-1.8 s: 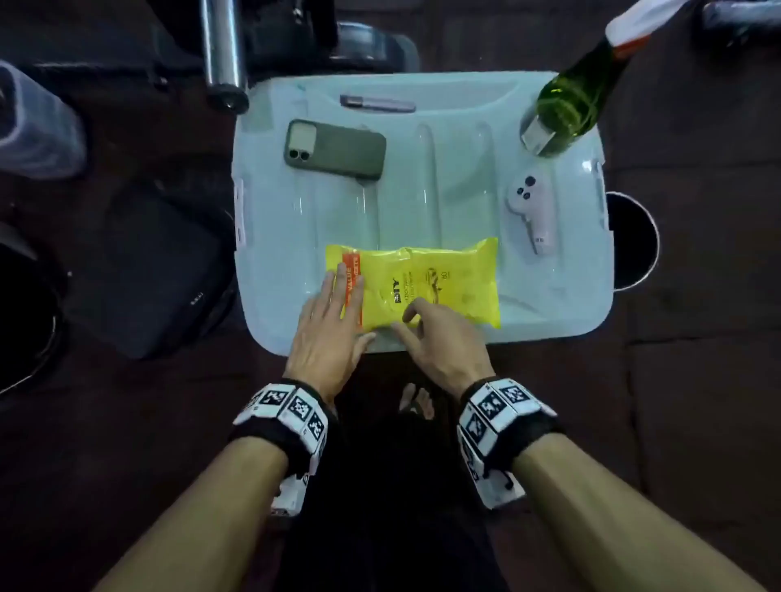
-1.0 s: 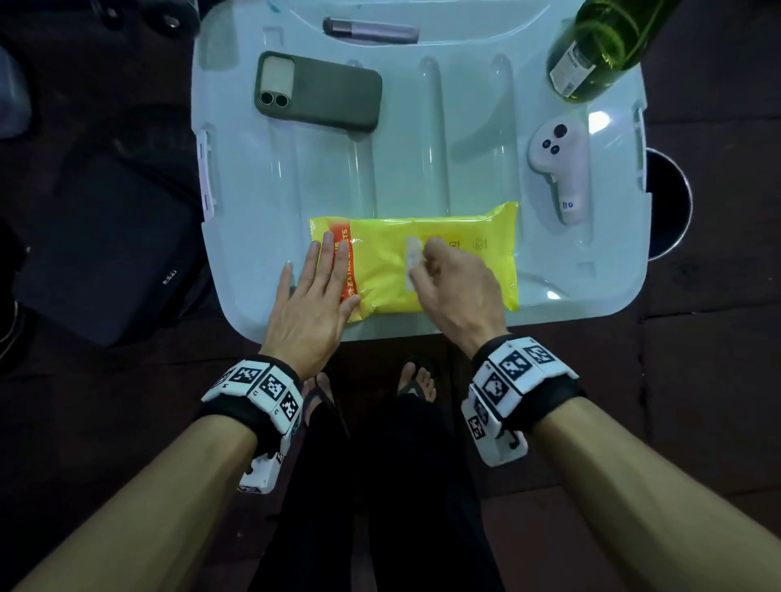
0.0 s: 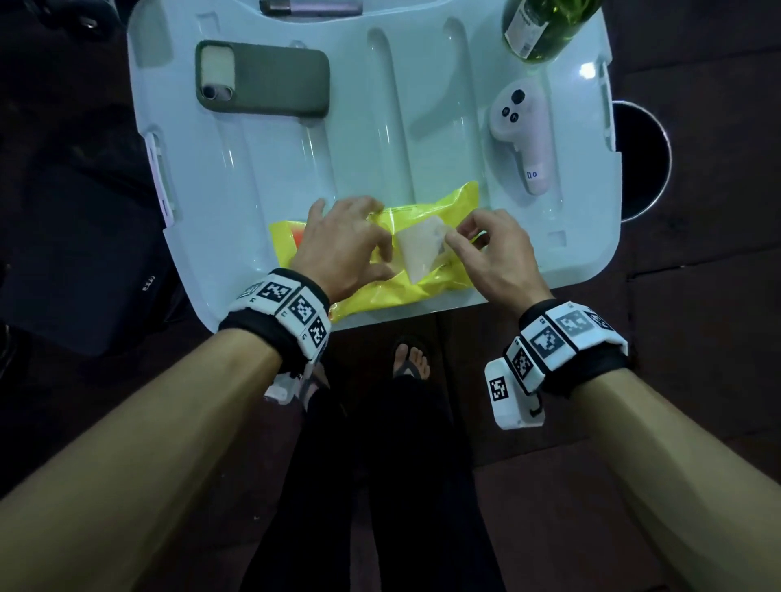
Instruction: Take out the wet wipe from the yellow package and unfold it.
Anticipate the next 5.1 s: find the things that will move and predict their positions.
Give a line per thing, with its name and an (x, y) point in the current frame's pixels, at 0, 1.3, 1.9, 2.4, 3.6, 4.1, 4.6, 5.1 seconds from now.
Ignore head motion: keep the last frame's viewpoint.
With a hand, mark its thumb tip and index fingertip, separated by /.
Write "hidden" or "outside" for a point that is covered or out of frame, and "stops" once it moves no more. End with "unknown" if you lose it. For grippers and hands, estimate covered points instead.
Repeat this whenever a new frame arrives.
yellow wet wipe package: (381, 251) (377, 252) (377, 255) (377, 256) (340, 289) stops
white wet wipe: hidden hidden hidden (390, 249) (237, 294) (221, 320) hidden hidden
left hand: (393, 271)/(384, 262) (386, 271)/(377, 275) (395, 246)/(393, 247) (398, 243)/(390, 250) (229, 272)/(227, 260) (230, 288)/(231, 299) unknown
right hand: (445, 232)/(456, 241) (456, 235)/(463, 246) (457, 234)/(465, 246) (453, 236)/(462, 247) (324, 314)/(348, 253) (320, 300)/(341, 262) unknown

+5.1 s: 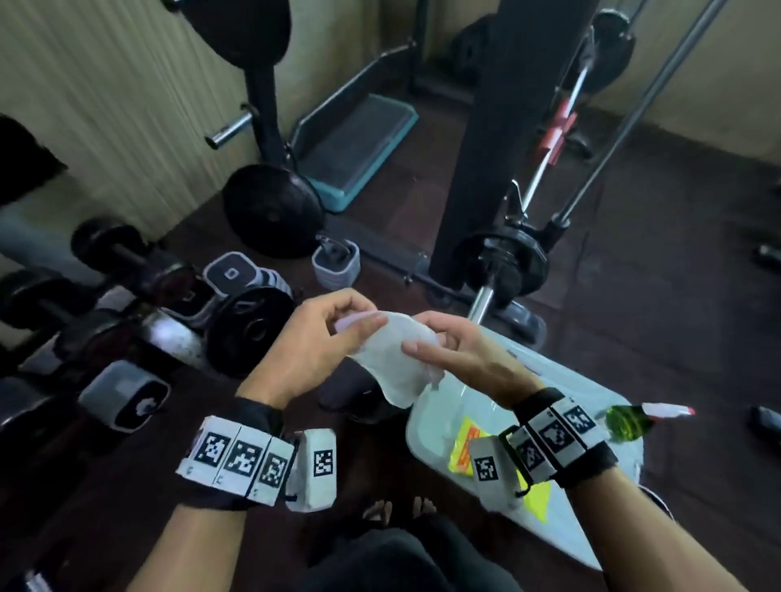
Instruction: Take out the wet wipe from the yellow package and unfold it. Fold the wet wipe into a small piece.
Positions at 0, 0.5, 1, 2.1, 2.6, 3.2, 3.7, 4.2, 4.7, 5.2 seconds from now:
white wet wipe: (393, 354) (382, 293) (214, 298) outside outside outside outside outside outside outside
left hand: (384, 317)/(377, 328) (334, 219)/(334, 244) (120, 227)/(132, 238) outside outside outside outside outside outside outside
right hand: (403, 342)/(401, 341) (407, 236)/(406, 253) (232, 225)/(254, 237) outside outside outside outside outside outside outside

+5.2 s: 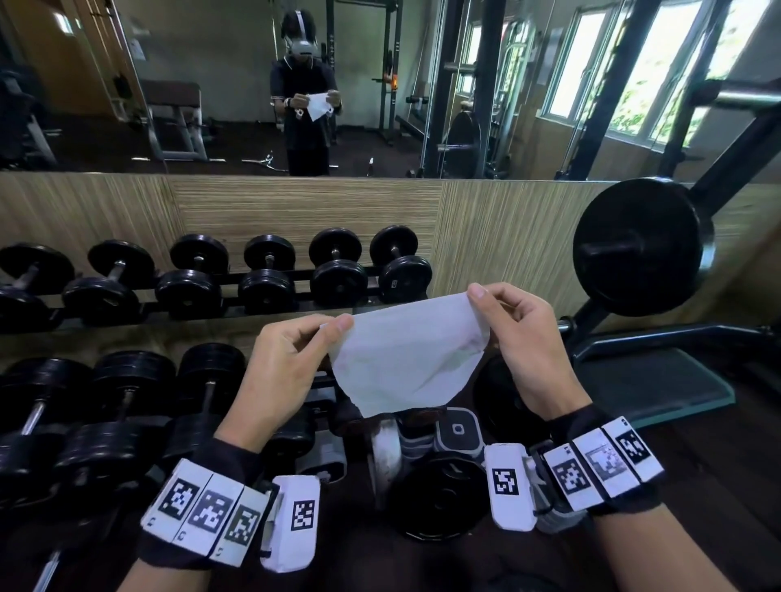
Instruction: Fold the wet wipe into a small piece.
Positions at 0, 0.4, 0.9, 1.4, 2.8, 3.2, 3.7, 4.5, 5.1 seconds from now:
white wet wipe: (409, 353) (406, 355) (415, 352) (409, 353) (390, 398) (380, 397) (381, 393) (373, 399) (378, 368)
left hand: (345, 319)/(362, 331) (344, 303)/(341, 343) (349, 317)/(355, 320) (342, 325)/(347, 319) (351, 349)/(362, 358) (359, 340)/(358, 358) (363, 335)/(364, 355) (387, 322)/(389, 333) (331, 310)/(338, 324)
right hand: (474, 287)/(462, 306) (472, 293)/(461, 309) (484, 293)/(471, 305) (479, 297)/(466, 312) (381, 327)/(384, 348) (392, 328)/(389, 344) (386, 328)/(385, 344) (396, 349)/(397, 360) (453, 351)/(452, 371)

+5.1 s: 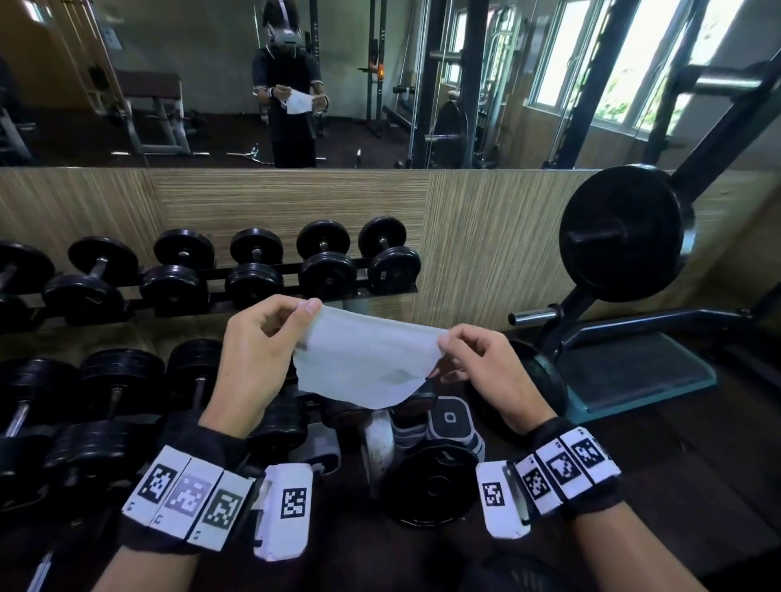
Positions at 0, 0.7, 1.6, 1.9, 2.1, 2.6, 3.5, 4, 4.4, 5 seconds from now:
white wet wipe: (365, 356) (360, 363) (367, 372) (357, 379) (355, 375) (356, 373) (344, 368) (344, 363) (346, 368) (347, 384)
left hand: (316, 299)/(323, 313) (302, 304)/(306, 300) (320, 350)/(326, 357) (317, 339)/(319, 353) (313, 336)/(308, 360) (309, 331)/(312, 352) (309, 317)/(317, 334) (297, 318)/(310, 331) (302, 321)/(313, 335) (302, 324)/(307, 344)
right hand: (439, 338)/(438, 358) (425, 342)/(426, 325) (433, 345)/(426, 351) (416, 368)/(418, 363) (420, 352)/(422, 361) (412, 370)/(415, 348) (389, 367)/(388, 314) (416, 368)/(400, 314) (412, 343)/(406, 320) (402, 360)/(398, 347)

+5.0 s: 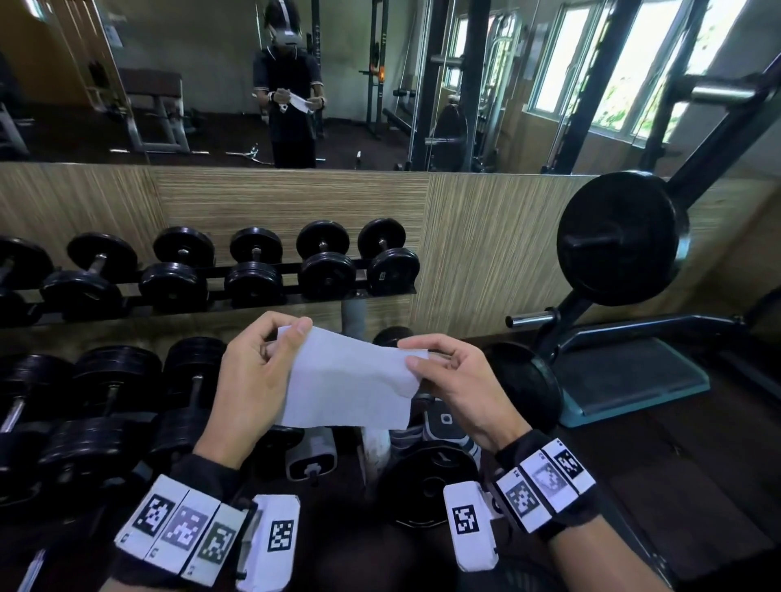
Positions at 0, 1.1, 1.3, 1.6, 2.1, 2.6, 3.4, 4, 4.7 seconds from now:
white wet wipe: (348, 380) (375, 354) (393, 356) (409, 338) (419, 336) (382, 297) (336, 243) (349, 248) (364, 220)
left hand: (306, 320)/(310, 340) (339, 319)/(348, 323) (350, 313)/(350, 297) (379, 343)/(386, 322) (380, 326)/(385, 329) (356, 291)/(355, 277) (311, 244)/(312, 243) (335, 247)/(336, 258) (366, 215)/(366, 223)
right hand: (403, 357)/(399, 344) (431, 336)/(425, 342) (442, 329)/(442, 316) (454, 347)/(449, 318) (464, 317)/(457, 324) (420, 291)/(417, 280) (368, 240)/(363, 240) (372, 235)/(369, 230) (375, 203)/(373, 202)

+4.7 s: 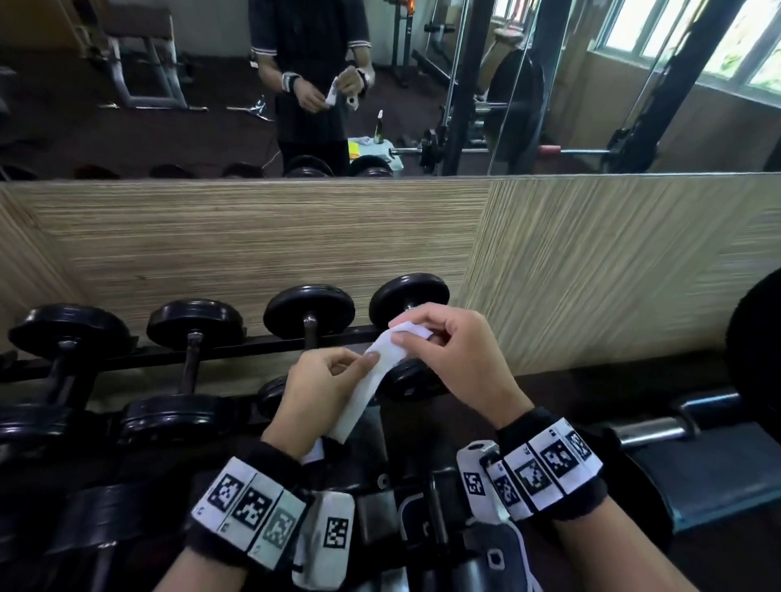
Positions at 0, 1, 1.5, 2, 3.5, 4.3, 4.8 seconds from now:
white wet wipe: (372, 376) (342, 317) (311, 294) (307, 295) (317, 329) (364, 320) (379, 307)
left hand: (377, 353)/(377, 372) (327, 287)/(349, 294) (302, 270)/(316, 263) (299, 294)/(307, 282) (302, 320)/(306, 313) (357, 311)/(355, 309) (373, 303)/(371, 299)
right hand: (400, 336)/(395, 332) (350, 348)/(340, 325) (313, 303)/(318, 294) (322, 293)/(321, 283) (332, 311)/(333, 316) (364, 310)/(361, 313) (382, 308)/(378, 309)

